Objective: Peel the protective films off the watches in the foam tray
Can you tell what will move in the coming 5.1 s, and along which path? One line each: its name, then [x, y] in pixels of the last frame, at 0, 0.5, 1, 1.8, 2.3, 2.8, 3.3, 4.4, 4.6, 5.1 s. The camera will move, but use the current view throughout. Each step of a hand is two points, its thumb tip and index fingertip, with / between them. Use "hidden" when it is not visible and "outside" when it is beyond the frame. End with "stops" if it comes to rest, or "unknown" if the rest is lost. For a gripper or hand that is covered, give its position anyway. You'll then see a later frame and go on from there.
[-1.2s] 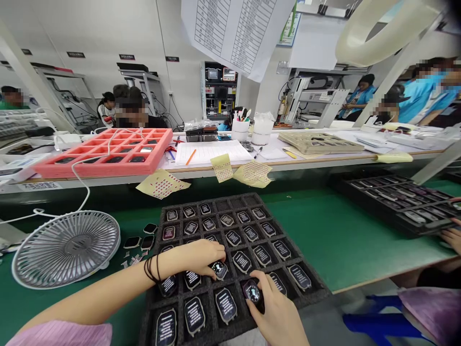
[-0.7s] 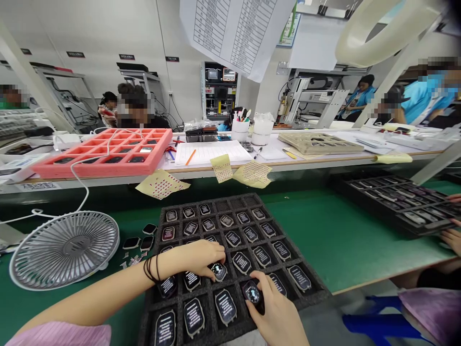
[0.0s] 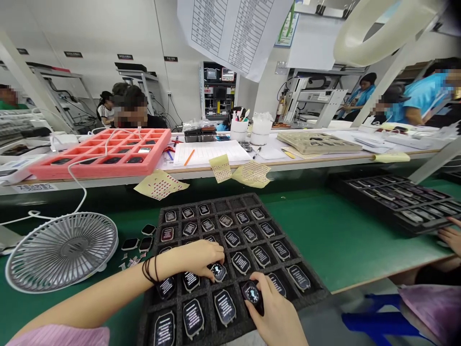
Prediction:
smartwatch with silver case: [170, 216] [170, 216] [170, 216] [170, 216] hidden hidden hidden [171, 203] [175, 202] [177, 205]
smartwatch with silver case: [187, 212] [187, 212] [187, 212] [187, 212] [187, 212] [185, 215] [185, 216] [187, 206] [194, 204] [193, 209]
left hand: [213, 284]/[221, 267] [213, 285]/[221, 268] [213, 282]/[221, 267] [214, 282]/[223, 268] [184, 227]/[187, 226] [173, 212]/[170, 214] [177, 213]/[173, 217] [176, 210]/[174, 195] [179, 204]/[180, 194] [180, 203]/[184, 196]
right hand: [256, 297]/[249, 283] [255, 297]/[249, 284] [254, 297]/[248, 282] [254, 297]/[248, 281] [243, 271]/[236, 258] [190, 212]/[186, 207] [182, 210]/[182, 207] [189, 200]/[185, 202] [195, 198]/[192, 198] [193, 207]/[192, 203]

